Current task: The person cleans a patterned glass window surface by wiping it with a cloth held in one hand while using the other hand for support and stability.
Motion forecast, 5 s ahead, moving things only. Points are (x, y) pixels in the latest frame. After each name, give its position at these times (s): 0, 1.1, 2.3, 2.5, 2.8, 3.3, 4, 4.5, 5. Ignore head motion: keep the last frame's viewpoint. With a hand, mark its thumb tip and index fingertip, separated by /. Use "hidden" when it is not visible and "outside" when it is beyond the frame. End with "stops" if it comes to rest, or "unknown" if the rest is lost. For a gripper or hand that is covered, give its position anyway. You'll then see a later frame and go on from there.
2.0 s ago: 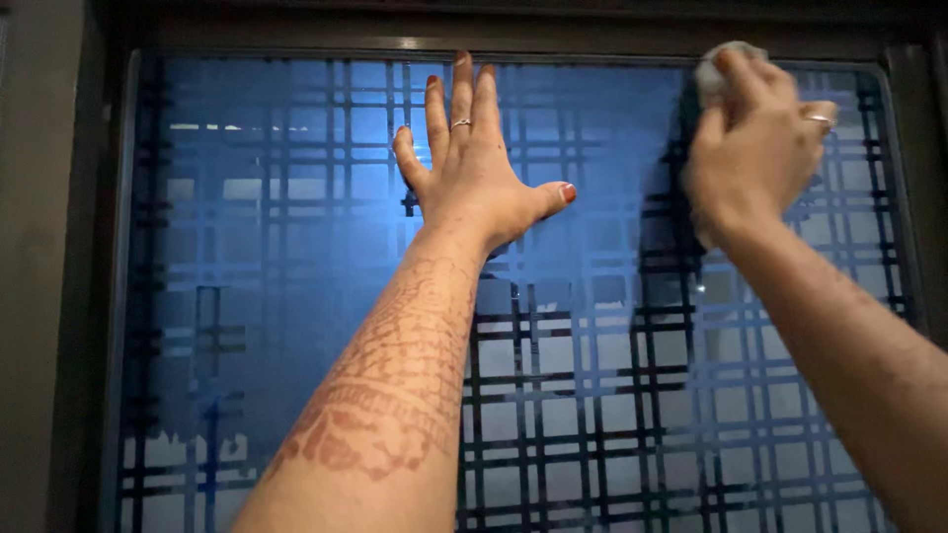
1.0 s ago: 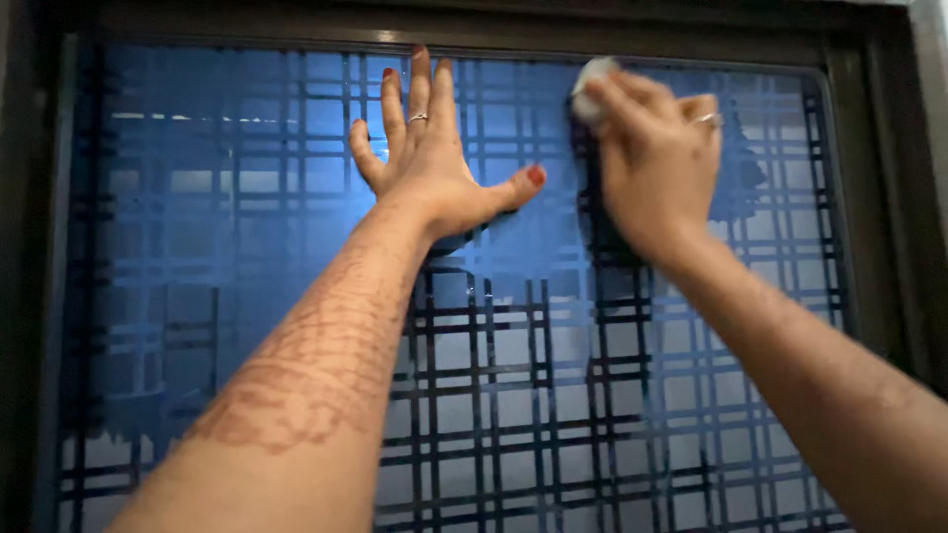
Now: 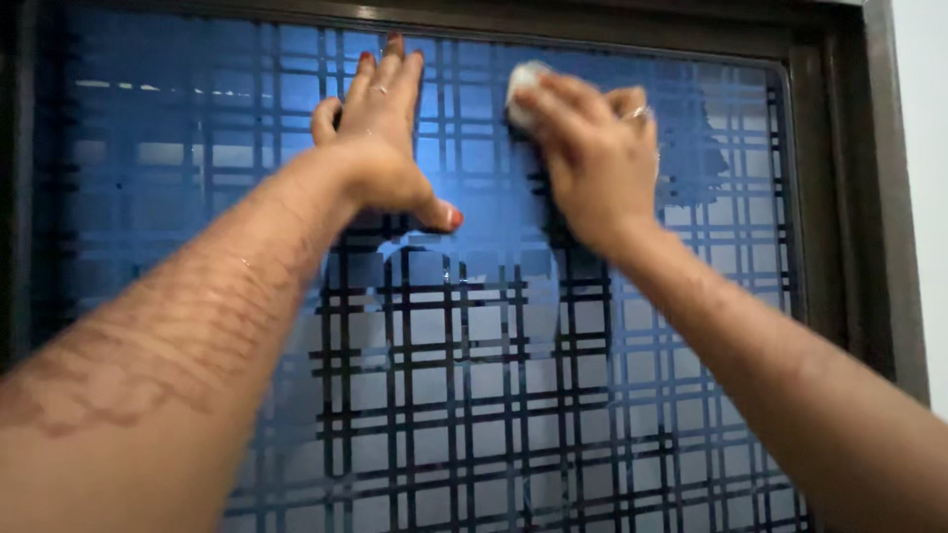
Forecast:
crumpled white cloth: (527, 95) (464, 167) (491, 133) (548, 58) (510, 98) (532, 92) (472, 187) (632, 83) (498, 161)
left hand: (455, 228)/(408, 50) (426, 173)/(405, 106) (407, 178)/(407, 112) stops
right hand: (549, 131)/(522, 99) (495, 207)/(457, 174) (517, 158)/(491, 134) (571, 87)/(546, 50) (530, 129)/(506, 99) (558, 118)/(535, 92) (494, 213)/(467, 193) (643, 117)/(630, 83) (520, 201)/(496, 168)

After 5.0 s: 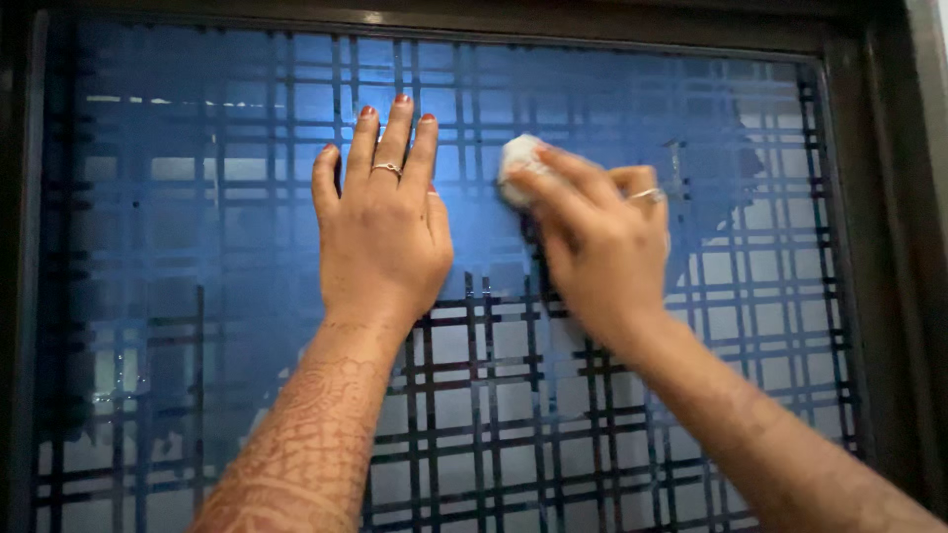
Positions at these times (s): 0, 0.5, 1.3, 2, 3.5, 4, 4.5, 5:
crumpled white cloth: (521, 169) (654, 135) (521, 186) (696, 123) (457, 180) (668, 93) (517, 136) (561, 115)
right hand: (546, 210)/(519, 176) (671, 175)/(660, 138) (543, 222)/(514, 187) (694, 159)/(692, 119) (475, 228)/(441, 192) (673, 122)/(662, 86) (529, 179)/(507, 142) (584, 156)/(565, 110)

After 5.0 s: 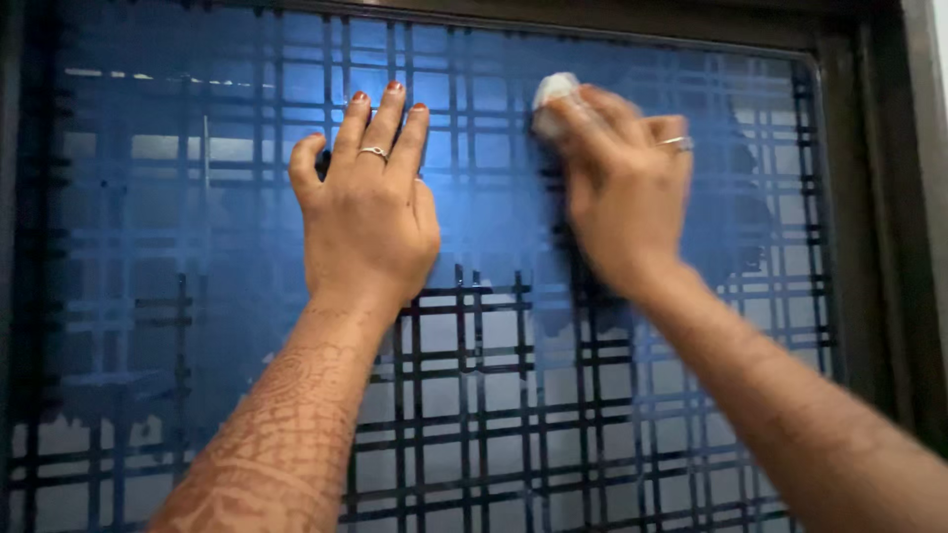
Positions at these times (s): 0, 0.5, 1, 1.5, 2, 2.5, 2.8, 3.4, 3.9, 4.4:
crumpled white cloth: (557, 107) (574, 94) (509, 122) (667, 84) (443, 131) (657, 88) (586, 87) (545, 82) (644, 61) (451, 94)
right hand: (579, 149)/(561, 102) (581, 123)/(569, 84) (534, 162)/(509, 124) (671, 123)/(661, 81) (458, 178)/(430, 138) (663, 123)/(655, 81) (594, 123)/(586, 79) (558, 117)/(542, 77) (638, 95)/(638, 54) (466, 139)/(438, 96)

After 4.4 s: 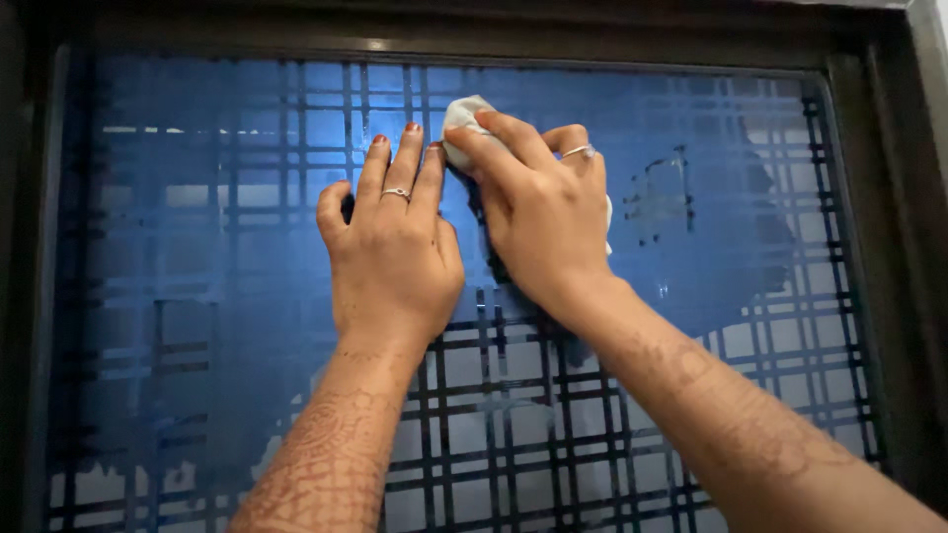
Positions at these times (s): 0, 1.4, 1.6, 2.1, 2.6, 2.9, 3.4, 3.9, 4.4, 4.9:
crumpled white cloth: (470, 130) (431, 88) (488, 77) (654, 83) (466, 138) (577, 116) (661, 113) (464, 166) (633, 115) (519, 146)
right hand: (485, 172)/(457, 133) (455, 131)/(420, 88) (508, 111)/(481, 78) (658, 117)/(647, 75) (482, 180)/(451, 140) (601, 157)/(580, 113) (662, 149)/(653, 109) (469, 209)/(441, 161) (640, 147)/(626, 103) (524, 188)/(506, 140)

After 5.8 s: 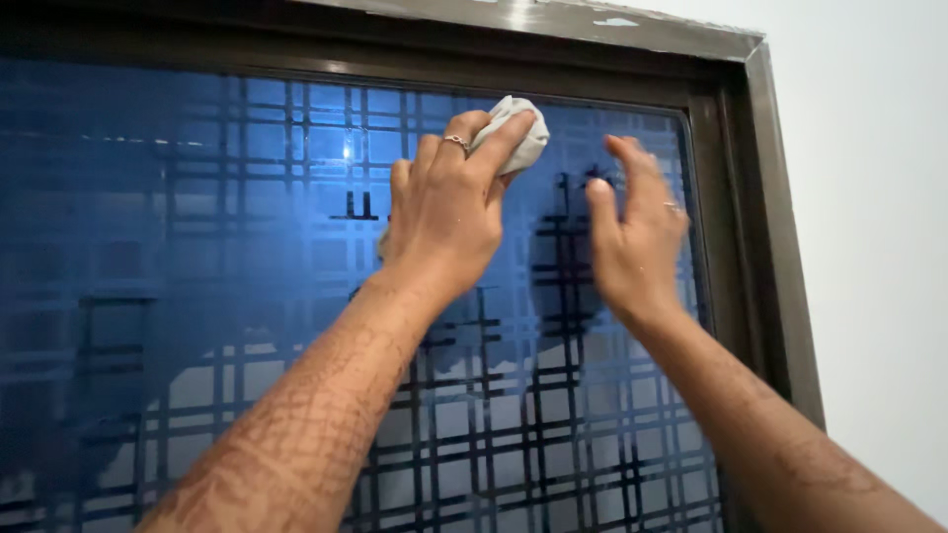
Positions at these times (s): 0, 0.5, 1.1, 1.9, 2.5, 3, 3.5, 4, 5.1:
crumpled white cloth: (507, 136) (491, 191) (487, 133) (498, 195) (494, 194) (493, 198) (507, 203) (521, 209) (546, 143)
left hand: (493, 188)/(521, 125) (550, 221)/(557, 174) (544, 129)/(549, 103) (561, 209)/(568, 181) (547, 212)/(560, 182) (549, 208)/(566, 180) unknown
right hand: (600, 183)/(614, 139) (634, 244)/(659, 189) (631, 245)/(655, 189) (630, 245)/(654, 193) (630, 247)/(653, 194) (630, 246)/(653, 193) (631, 248)/(652, 193) (630, 248)/(652, 195) (632, 249)/(669, 197)

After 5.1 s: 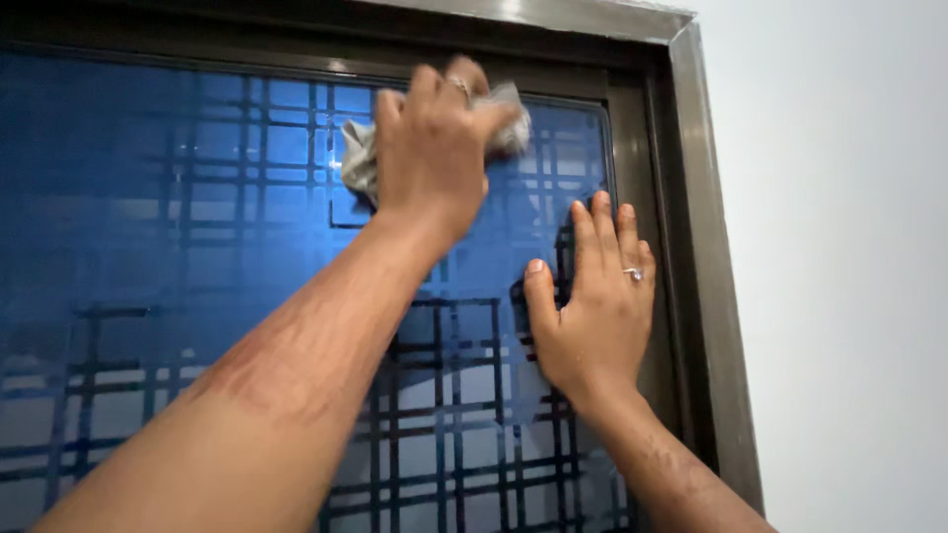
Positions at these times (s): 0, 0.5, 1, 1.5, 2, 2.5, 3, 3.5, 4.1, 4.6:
crumpled white cloth: (437, 142) (464, 198) (482, 152) (503, 176) (517, 141) (538, 175) (519, 140) (530, 197) (502, 114) (521, 217)
left hand: (471, 146)/(513, 122) (505, 200)/(540, 176) (526, 144)/(554, 131) (543, 185)/(579, 159) (557, 130)/(581, 111) (576, 193)/(610, 158) (558, 143)/(583, 134) (563, 206)/(600, 176) (553, 104)/(564, 101) (551, 241)/(595, 197)
right hand: (538, 266)/(583, 205) (541, 268)/(586, 205) (555, 283)/(584, 208) (552, 285)/(602, 207) (550, 282)/(625, 205) (551, 282)/(624, 208) (555, 283)/(623, 206) (554, 284)/(617, 213) stops

